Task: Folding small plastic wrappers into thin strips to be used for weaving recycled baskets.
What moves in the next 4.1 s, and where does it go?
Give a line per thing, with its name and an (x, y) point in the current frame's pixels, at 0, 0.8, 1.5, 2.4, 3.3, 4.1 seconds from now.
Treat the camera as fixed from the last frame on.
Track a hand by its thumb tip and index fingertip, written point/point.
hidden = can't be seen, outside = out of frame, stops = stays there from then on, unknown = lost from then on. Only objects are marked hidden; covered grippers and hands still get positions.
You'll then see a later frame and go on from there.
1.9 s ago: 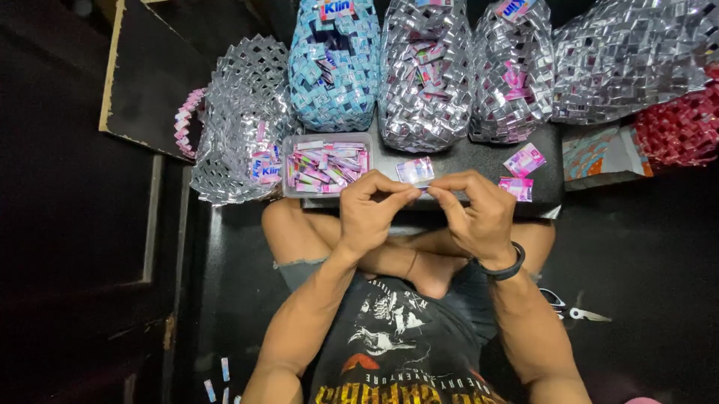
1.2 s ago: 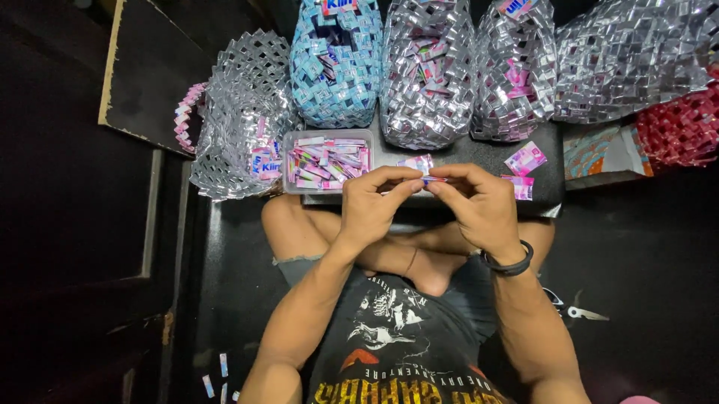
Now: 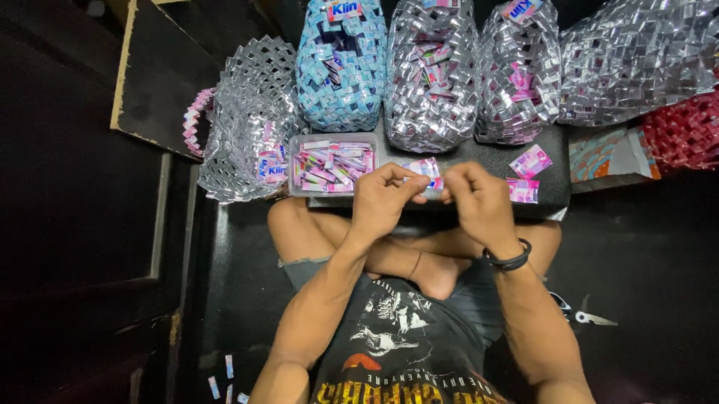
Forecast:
pink and blue plastic wrapper: (434, 183) (405, 127) hidden hidden hidden hidden
left hand: (426, 183)/(421, 182) (355, 159)/(355, 143) (353, 171)/(354, 163) (423, 182)/(414, 162) (416, 167)/(420, 166) (436, 206)/(428, 180)
right hand: (449, 174)/(444, 186) (420, 128)/(422, 121) (387, 68)/(390, 70) (431, 182)/(436, 169) (433, 179)/(444, 162) (450, 178)/(452, 172)

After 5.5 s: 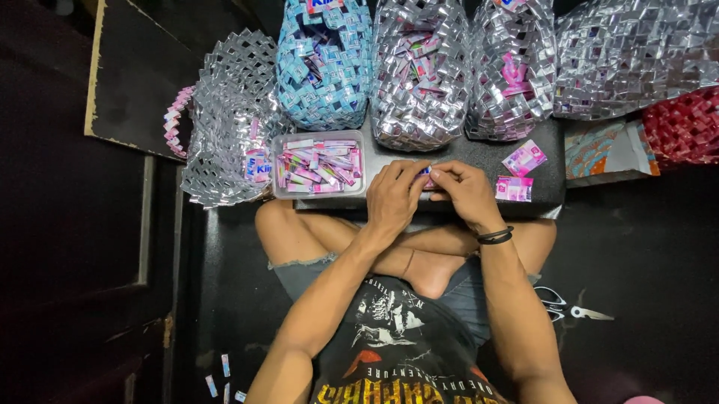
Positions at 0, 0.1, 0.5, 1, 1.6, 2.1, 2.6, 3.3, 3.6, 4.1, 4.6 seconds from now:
pink and blue Klin wrapper: (427, 176) (427, 177) (428, 181) (420, 175) (421, 181) (398, 182) (399, 186) (410, 190) (409, 174) (414, 186) (408, 187)
left hand: (427, 177)/(428, 164) (427, 176)/(427, 164) (425, 177)/(424, 174) (412, 172)/(411, 170) (411, 176)/(411, 162) (392, 187)/(382, 175) (384, 181)/(374, 172) (388, 189)/(378, 150) (393, 203)/(383, 157) (406, 210)/(398, 167) (413, 198)/(399, 171)
right hand: (434, 173)/(430, 169) (435, 174)/(429, 169) (437, 172)/(430, 170) (437, 166)/(437, 157) (431, 183)/(427, 183) (403, 188)/(412, 193) (418, 185)/(418, 194) (438, 182)/(437, 184) (419, 184)/(427, 173) (430, 184)/(431, 187) (420, 195)/(421, 194)

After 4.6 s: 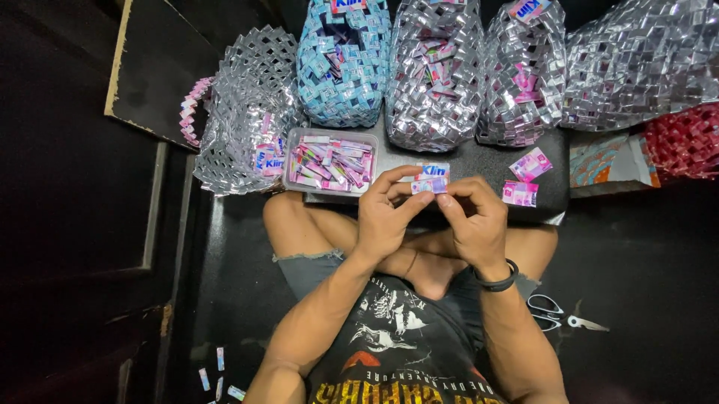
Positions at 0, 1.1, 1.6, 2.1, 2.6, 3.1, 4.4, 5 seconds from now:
pink and blue Klin wrapper: (429, 186) (439, 187) (442, 188) (436, 187) (438, 191) stops
left hand: (433, 197)/(421, 170) (436, 198)/(431, 188) (440, 199)/(435, 187) (436, 193)/(425, 181) (427, 189)/(426, 168) (435, 193)/(423, 163) (440, 205)/(423, 189) (444, 208)/(429, 172)
right hand: (441, 195)/(441, 194) (443, 196)/(446, 193) (447, 195)/(464, 185) (443, 200)/(448, 193) (451, 190)/(451, 192) (451, 189)/(451, 192) (447, 206)/(451, 203) (445, 205)/(458, 200)

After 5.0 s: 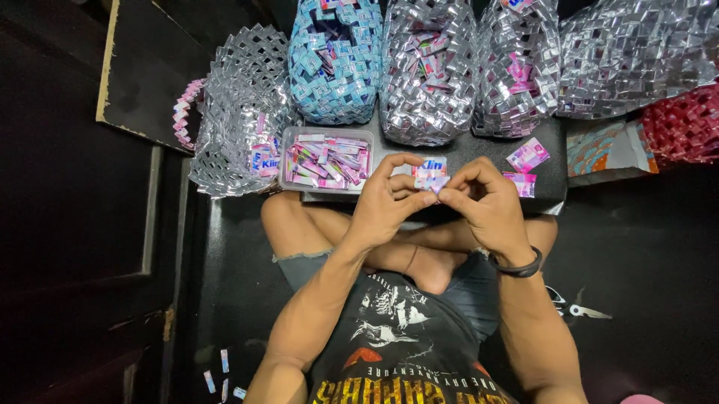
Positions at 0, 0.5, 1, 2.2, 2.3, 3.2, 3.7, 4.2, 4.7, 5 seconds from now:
left hand: (435, 200)/(419, 164) (431, 193)/(411, 179) (412, 172)/(400, 156) (424, 188)/(410, 156) (416, 178)/(406, 151) (426, 187)/(411, 163) (431, 190)/(413, 167) (435, 197)/(412, 174) (435, 201)/(415, 183) (442, 203)/(419, 183)
right hand: (437, 196)/(449, 190) (439, 186)/(444, 188) (459, 179)/(453, 177) (441, 185)/(442, 181) (433, 191)/(436, 184) (440, 186)/(442, 179) (439, 187)/(443, 184) (445, 192)/(450, 190) (445, 200)/(451, 200) (447, 204)/(457, 201)

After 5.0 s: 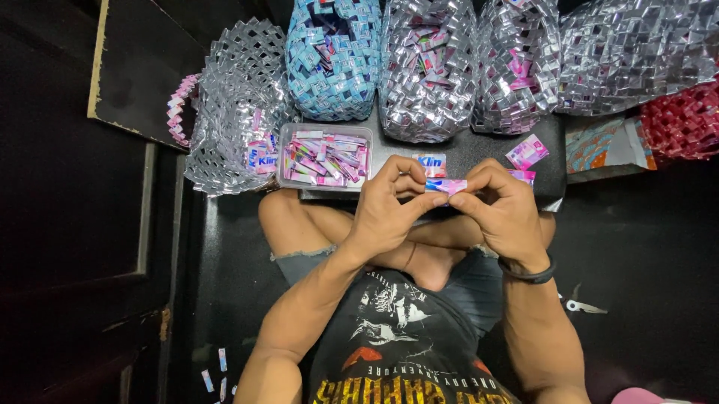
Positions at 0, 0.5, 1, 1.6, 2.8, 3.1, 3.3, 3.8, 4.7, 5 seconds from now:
pink and blue Klin wrapper: (446, 186) (444, 185) (445, 189) (446, 202) (454, 213) (462, 217) (463, 217) (436, 245) (431, 183) (423, 175)
left hand: (444, 200)/(420, 180) (442, 196)/(423, 174) (445, 206)/(429, 181) (452, 221)/(445, 223) (452, 221)/(456, 186) (451, 218)/(454, 198) (452, 213)/(452, 204) (428, 240)/(419, 240) (426, 188)/(428, 180) (419, 181)/(415, 163)
right hand: (448, 201)/(458, 198) (452, 195)/(456, 191) (449, 201)/(458, 194) (461, 226)/(451, 218) (462, 221)/(459, 212) (462, 217)/(460, 207) (467, 217)/(462, 210) (456, 249)/(466, 245) (440, 188)/(437, 182) (433, 187)/(438, 160)

